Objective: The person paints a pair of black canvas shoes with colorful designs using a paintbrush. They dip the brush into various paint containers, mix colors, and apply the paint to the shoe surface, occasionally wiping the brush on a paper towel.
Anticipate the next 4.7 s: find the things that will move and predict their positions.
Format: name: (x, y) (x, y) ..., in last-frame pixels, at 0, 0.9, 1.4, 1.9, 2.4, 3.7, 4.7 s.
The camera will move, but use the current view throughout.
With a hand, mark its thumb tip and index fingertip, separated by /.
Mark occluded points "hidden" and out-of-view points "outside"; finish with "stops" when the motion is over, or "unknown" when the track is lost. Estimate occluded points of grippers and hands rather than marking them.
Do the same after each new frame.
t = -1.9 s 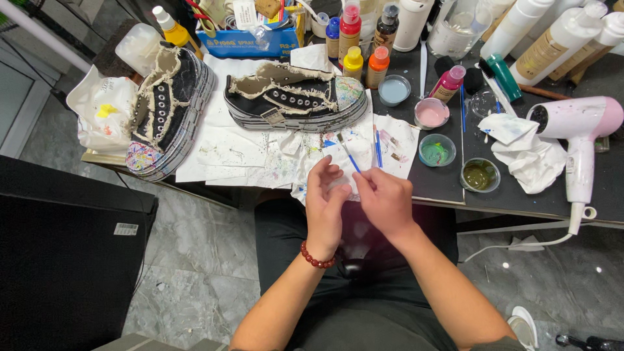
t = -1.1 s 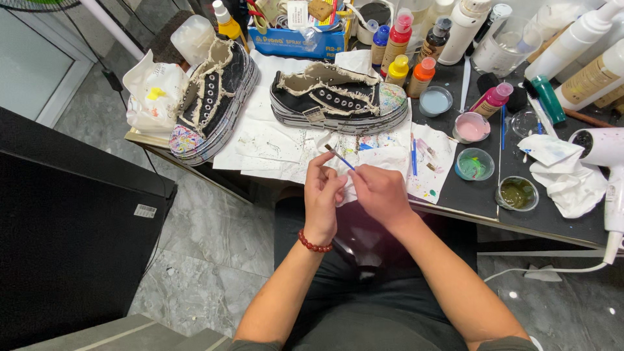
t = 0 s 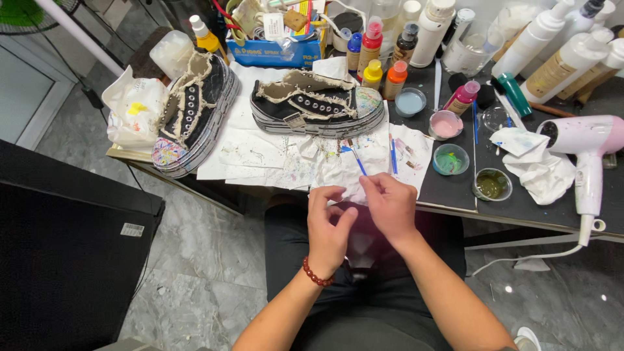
blue-handled flat paintbrush: (362, 168) (387, 197) (454, 120) (436, 82) (434, 91) (352, 168) (340, 174)
left hand: (353, 211)/(344, 190) (350, 212)/(349, 203) (336, 212)/(332, 217) (323, 215)/(323, 217) (329, 218)/(327, 217) (351, 184)/(341, 157) (330, 187)/(324, 160)
right hand: (364, 177)/(366, 179) (391, 208)/(384, 209) (464, 130)/(465, 127) (455, 85)/(456, 83) (456, 92)/(461, 95) (360, 179)/(360, 173) (348, 185)/(348, 180)

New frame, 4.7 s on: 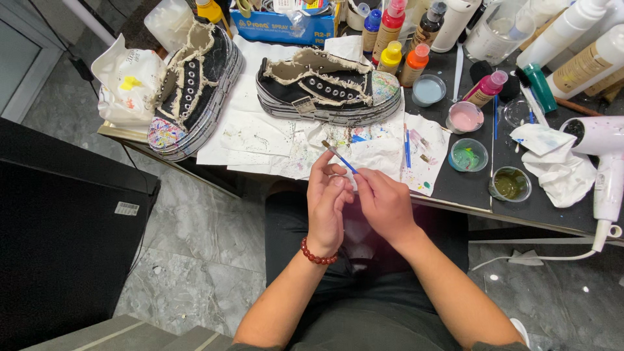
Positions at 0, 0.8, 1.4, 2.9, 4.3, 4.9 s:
blue-handled flat paintbrush: (349, 166) (450, 162) (425, 181) (414, 113) (421, 162) (411, 166)
crumpled paint-stained paper towel: (363, 161) (368, 164) (369, 160) (411, 102) (360, 105) (382, 107)
left hand: (338, 179)/(332, 150) (368, 200)/(357, 172) (351, 182)/(351, 176) (279, 49)/(279, 40) (348, 131)/(358, 113) (361, 128)/(372, 106)
right hand: (357, 177)/(357, 172) (458, 173)/(460, 166) (426, 192)/(422, 188) (407, 124)/(405, 120) (420, 168)/(412, 165) (414, 178)/(405, 173)

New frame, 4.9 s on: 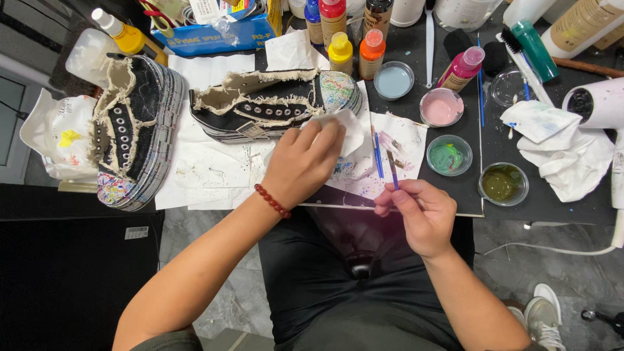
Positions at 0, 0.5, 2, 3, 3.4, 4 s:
blue-handled flat paintbrush: (395, 180) (403, 178) (414, 179) stops
crumpled paint-stained paper towel: (341, 131) (343, 128) (320, 149) (296, 183) (314, 152) (323, 145)
left hand: (327, 150)/(335, 124) (325, 144)/(336, 113) (309, 161)/(317, 138) (285, 193)/(297, 183) (305, 170)/(313, 153) (315, 166)/(317, 136)
right hand: (398, 195)/(390, 189) (407, 193)/(396, 186) (415, 192)/(403, 186) stops

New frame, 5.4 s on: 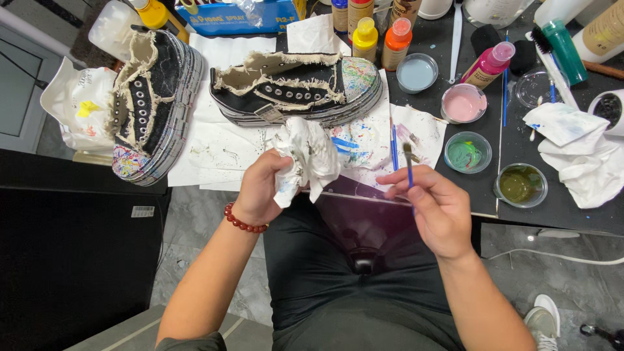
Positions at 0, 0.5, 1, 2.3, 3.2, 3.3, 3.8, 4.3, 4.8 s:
blue-handled flat paintbrush: (410, 177) (386, 148) (366, 162) (447, 59) (444, 50) (441, 53) (446, 52) (442, 56) (450, 54)
crumpled paint-stained paper towel: (306, 158) (333, 166) (332, 165) (340, 158) stops
left hand: (286, 156)/(304, 156) (297, 156)/(293, 147) (311, 171)/(311, 147) (332, 177)/(317, 139) (330, 182)/(315, 142) stops
right hand: (413, 190)/(399, 187) (392, 164)/(382, 163) (376, 172)/(376, 163) (469, 61)/(471, 58) (467, 49)/(464, 48) (469, 44)/(467, 45) (472, 46)/(463, 43) (474, 43)/(466, 44) (480, 48)/(472, 44)

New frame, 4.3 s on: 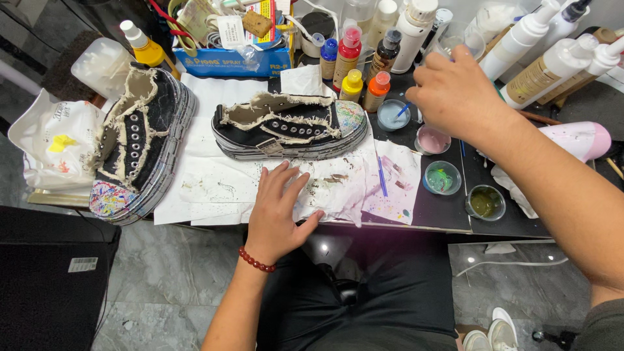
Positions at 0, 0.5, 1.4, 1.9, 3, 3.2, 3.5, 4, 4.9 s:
blue-handled flat paintbrush: (406, 106) (411, 105) (404, 93) (418, 86) (418, 88) (425, 85) (430, 80) (430, 91) (370, 164)
right hand: (428, 98)/(423, 98) (433, 101)/(426, 98) (407, 87)/(400, 71) (413, 86)/(409, 89) (413, 86)/(410, 90) (423, 75)/(418, 77) (432, 70)/(425, 71) (430, 85)/(421, 82) (378, 163)/(369, 162)

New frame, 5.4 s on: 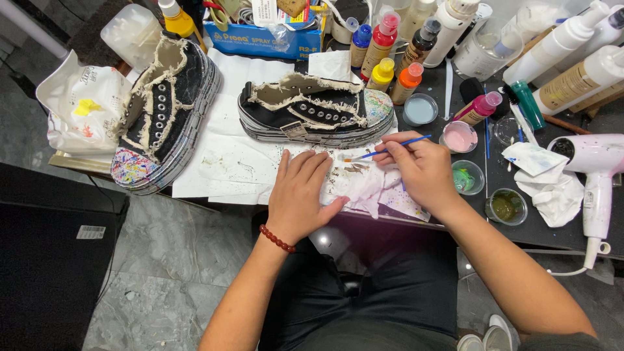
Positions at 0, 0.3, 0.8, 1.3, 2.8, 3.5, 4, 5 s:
blue-handled flat paintbrush: (388, 149) (395, 150) (530, 137) (503, 128) (502, 125) (540, 132) (505, 133) (362, 227)
left hand: (344, 200)/(328, 159) (346, 201)/(329, 160) (347, 198)/(333, 159) (347, 202)/(335, 159) (345, 202)/(332, 158) (333, 196)/(328, 158) (340, 235)/(335, 207) (365, 222)/(361, 210)
right hand: (390, 143)/(382, 141) (400, 144)/(393, 143) (531, 135)/(522, 128) (508, 123)/(503, 121) (503, 118)/(496, 117) (544, 127)/(536, 122) (506, 129)/(502, 120) (371, 253)/(364, 245)

